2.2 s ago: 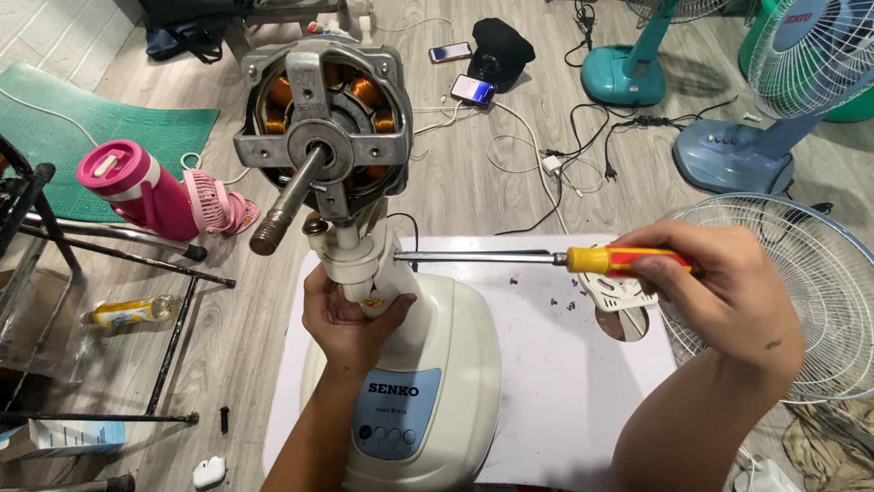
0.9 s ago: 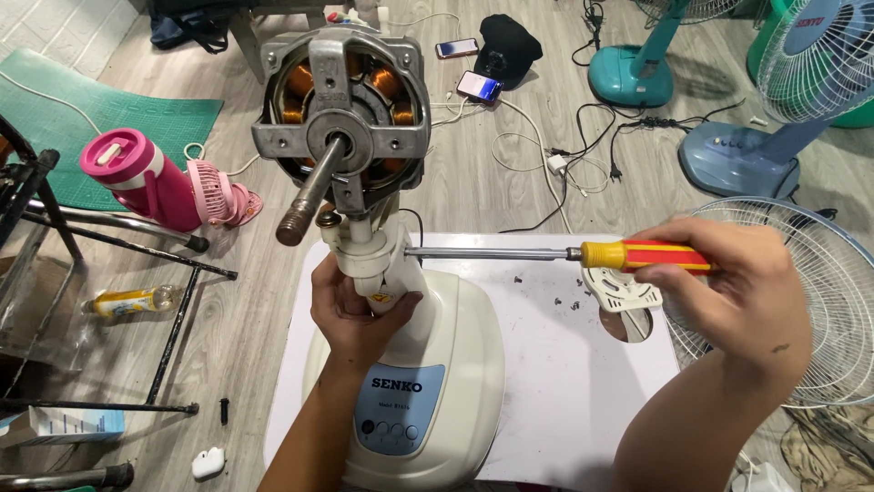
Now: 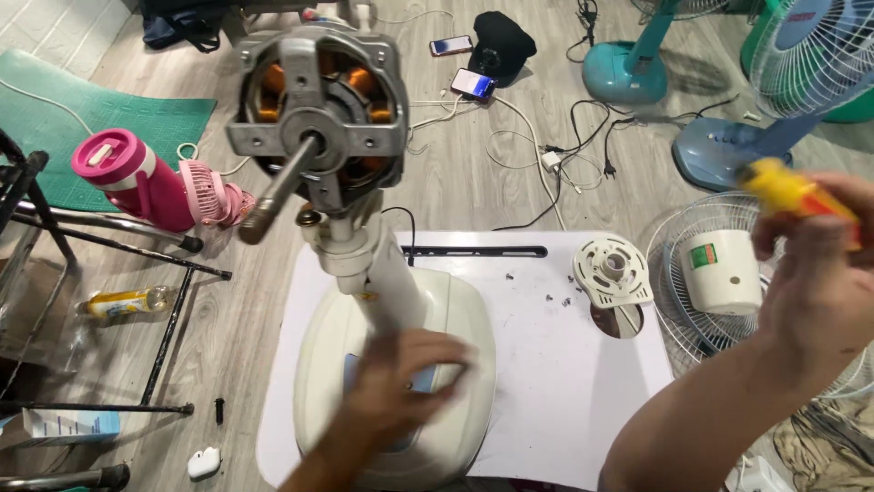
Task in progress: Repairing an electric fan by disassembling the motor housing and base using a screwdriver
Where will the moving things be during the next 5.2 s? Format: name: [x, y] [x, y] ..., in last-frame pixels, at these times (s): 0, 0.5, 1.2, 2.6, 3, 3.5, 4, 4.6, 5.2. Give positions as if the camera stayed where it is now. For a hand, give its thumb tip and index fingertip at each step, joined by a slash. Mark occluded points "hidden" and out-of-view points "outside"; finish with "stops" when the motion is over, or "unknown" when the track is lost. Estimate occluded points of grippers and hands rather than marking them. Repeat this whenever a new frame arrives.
yellow and red screwdriver: [765, 178] [748, 136] [474, 260] [453, 110] [451, 115] [644, 333] [656, 404] [657, 390] [655, 391]
left hand: [466, 386]/[462, 361] [529, 403]/[528, 402] [382, 280]/[323, 249] [398, 273]/[348, 240] [397, 280]/[348, 245] [402, 283]/[335, 247] [540, 417]/[542, 416] [340, 261]/[329, 245] [368, 284]/[358, 238]
right hand: [834, 219]/[818, 181] [746, 190]/[763, 134] [406, 280]/[403, 224] [355, 188]/[346, 24] [366, 189]/[370, 35] [598, 338]/[609, 310] [630, 419]/[626, 387] [633, 412]/[626, 379] [628, 411]/[625, 379]

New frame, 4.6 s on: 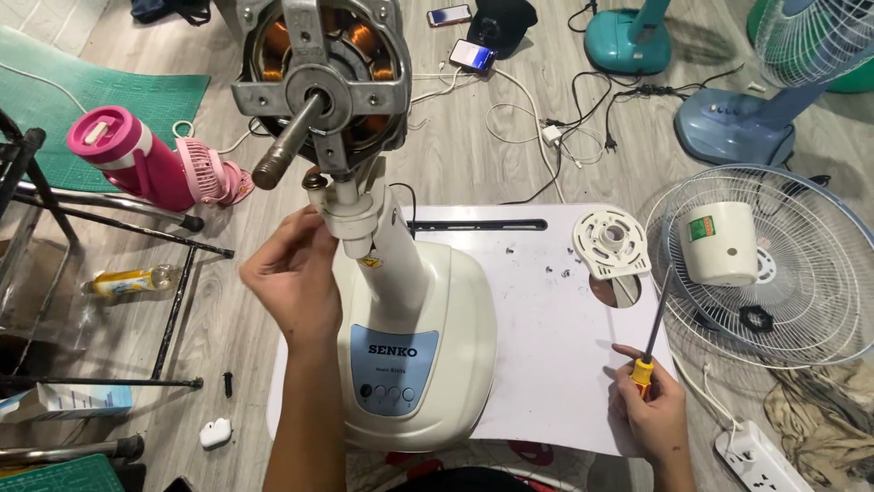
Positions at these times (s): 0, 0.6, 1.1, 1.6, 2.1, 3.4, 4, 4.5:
yellow and red screwdriver: [645, 361] [643, 362] [601, 228] [553, 247] [556, 240] [558, 227] [561, 225] [565, 219]
left hand: [332, 233]/[321, 217] [359, 252]/[350, 209] [407, 249]/[341, 221] [398, 255]/[333, 224] [402, 265]/[344, 224] [398, 263]/[347, 214] stops
right hand: [620, 381]/[615, 350] [617, 380]/[614, 351] [638, 272]/[607, 212] [591, 289]/[565, 238] [590, 277]/[560, 227] [595, 263]/[606, 210] [624, 231]/[609, 207] [644, 213]/[626, 197]

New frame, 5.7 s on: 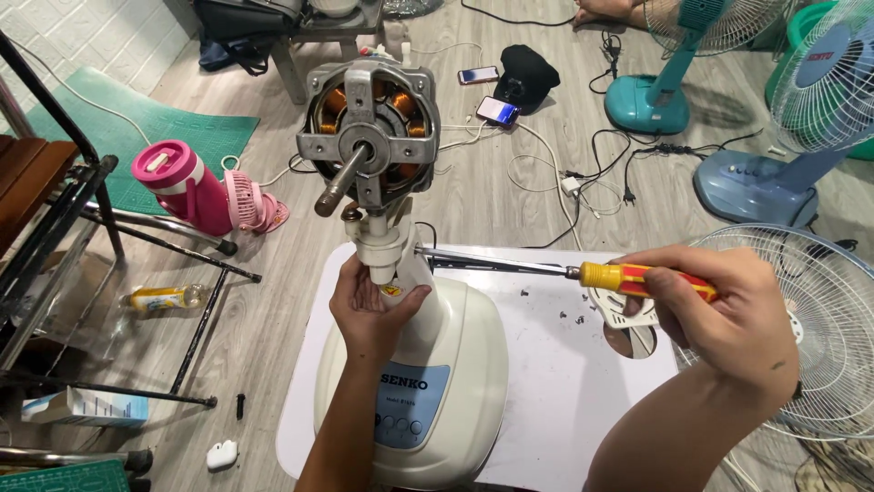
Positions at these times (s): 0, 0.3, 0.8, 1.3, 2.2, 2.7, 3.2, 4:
right hand: [651, 279]/[626, 264] [623, 303]/[639, 263] [630, 312]/[647, 275] [629, 316]/[649, 277] [658, 308]/[653, 268] [624, 301]/[646, 256] [630, 299]/[644, 260] [631, 296]/[641, 254]

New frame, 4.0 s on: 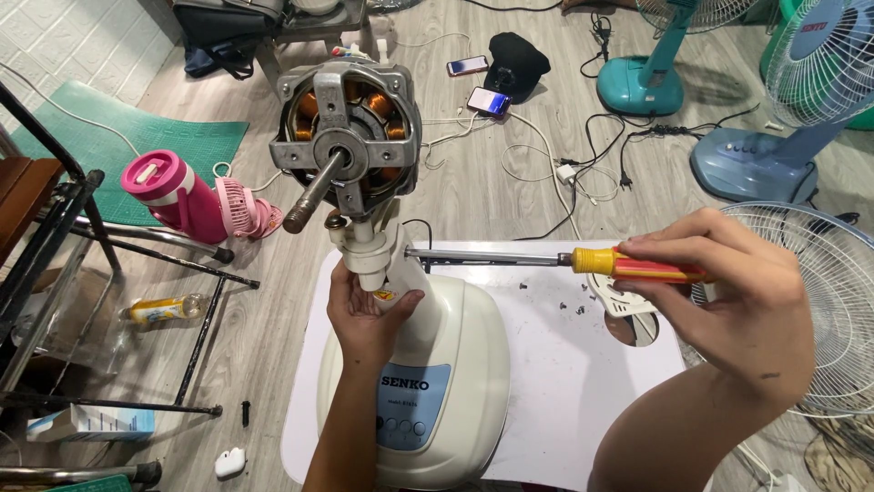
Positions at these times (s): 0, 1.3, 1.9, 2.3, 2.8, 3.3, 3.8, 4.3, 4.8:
left hand: [417, 297]/[367, 251] [416, 299]/[366, 250] [416, 298]/[363, 247] [413, 296]/[359, 248] [414, 297]/[356, 242] [413, 298]/[356, 239] [415, 304]/[360, 242] [413, 306]/[347, 247] [413, 300]/[363, 260]
right hand: [624, 289]/[631, 246] [629, 296]/[617, 256] [642, 259]/[626, 262] [616, 305]/[625, 253] [629, 261]/[613, 251] [624, 272]/[622, 235] [621, 298]/[633, 257] [605, 291]/[613, 242] [624, 310]/[603, 258]

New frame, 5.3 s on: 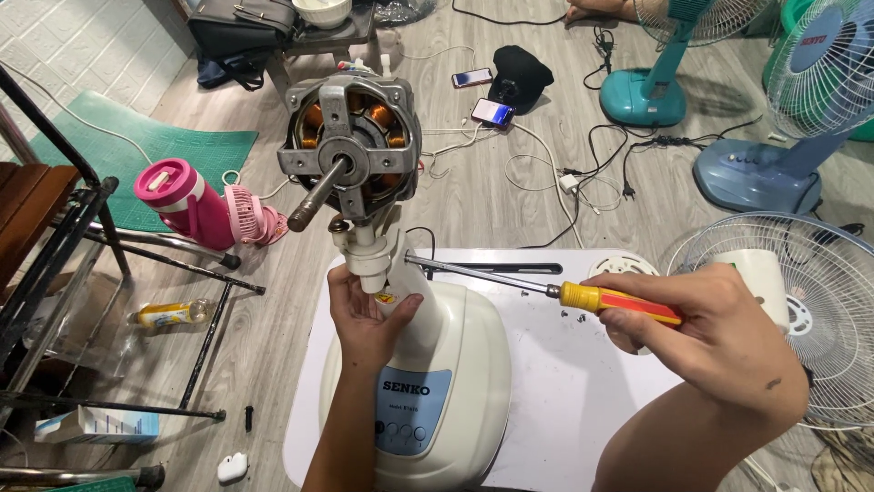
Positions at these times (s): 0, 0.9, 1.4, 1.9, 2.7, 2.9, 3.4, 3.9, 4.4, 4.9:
yellow and red screwdriver: [556, 291] [547, 293] [603, 316] [584, 389] [584, 383] [586, 384] [584, 382] [585, 386] [588, 390] [591, 381]
white Senko fan with exposed motor: [385, 279] [389, 274] [397, 280] [412, 289] [409, 289] [407, 291] [414, 288] [410, 285] [381, 285] [365, 283]
left hand: [416, 303]/[369, 265] [387, 272]/[407, 170] [401, 303]/[427, 198] [413, 310]/[416, 207] [391, 277]/[417, 206] [417, 316]/[432, 215] [407, 310]/[403, 253] [400, 246]/[450, 217] [395, 300]/[371, 246] [381, 282]/[348, 242]
right hand: [612, 316]/[586, 286] [581, 332]/[562, 281] [636, 347]/[626, 314] [599, 423]/[597, 393] [601, 417]/[597, 385] [603, 419]/[600, 386] [601, 418]/[599, 384] [601, 419]/[597, 387] [604, 426]/[607, 396] [607, 420]/[610, 394]

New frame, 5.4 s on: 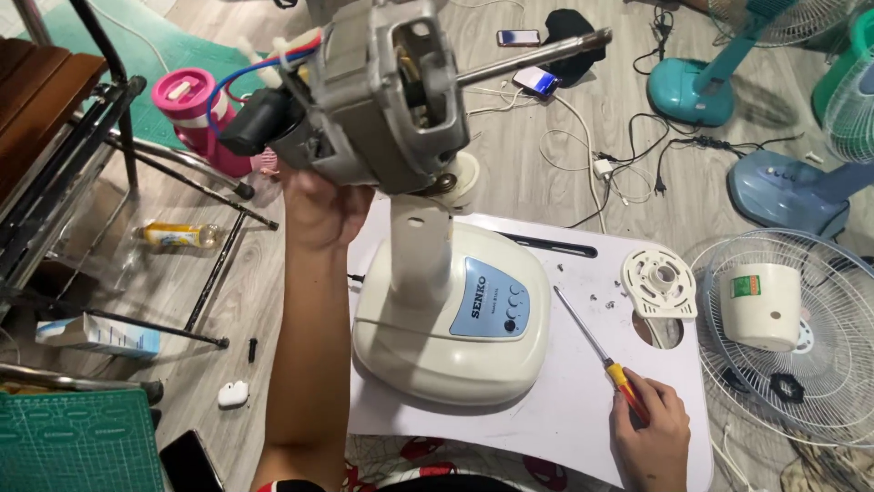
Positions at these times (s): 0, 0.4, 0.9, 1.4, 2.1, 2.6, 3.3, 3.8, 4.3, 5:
yellow and red screwdriver: [609, 364] [604, 365] [603, 363] [607, 365] [626, 372] [631, 383] stops
white Senko fan with exposed motor: [421, 230] [412, 236] [413, 230] [417, 231] [412, 244] [394, 219] [390, 228] [392, 228] [389, 227] [399, 217]
small screw: [623, 292] [623, 292] [623, 292] [623, 292] [623, 292] [623, 292] [623, 300] [623, 305] [624, 304] [504, 230]
left hand: [298, 182]/[310, 108] [382, 196]/[329, 98] [359, 178]/[317, 99] [377, 211]/[362, 147] [414, 228]/[410, 123] [393, 174]/[356, 122] [383, 196]/[381, 132] [392, 191]/[379, 140] [390, 189]/[381, 137] [330, 153]/[376, 135]
right hand: [617, 404]/[624, 378] [616, 406]/[623, 377] [613, 404]/[620, 375] [612, 406]/[620, 380] [617, 416]/[623, 389] [626, 436]/[632, 399] [636, 301]/[627, 291] [632, 314]/[626, 306] [634, 311]/[631, 301] [504, 248]/[517, 237]

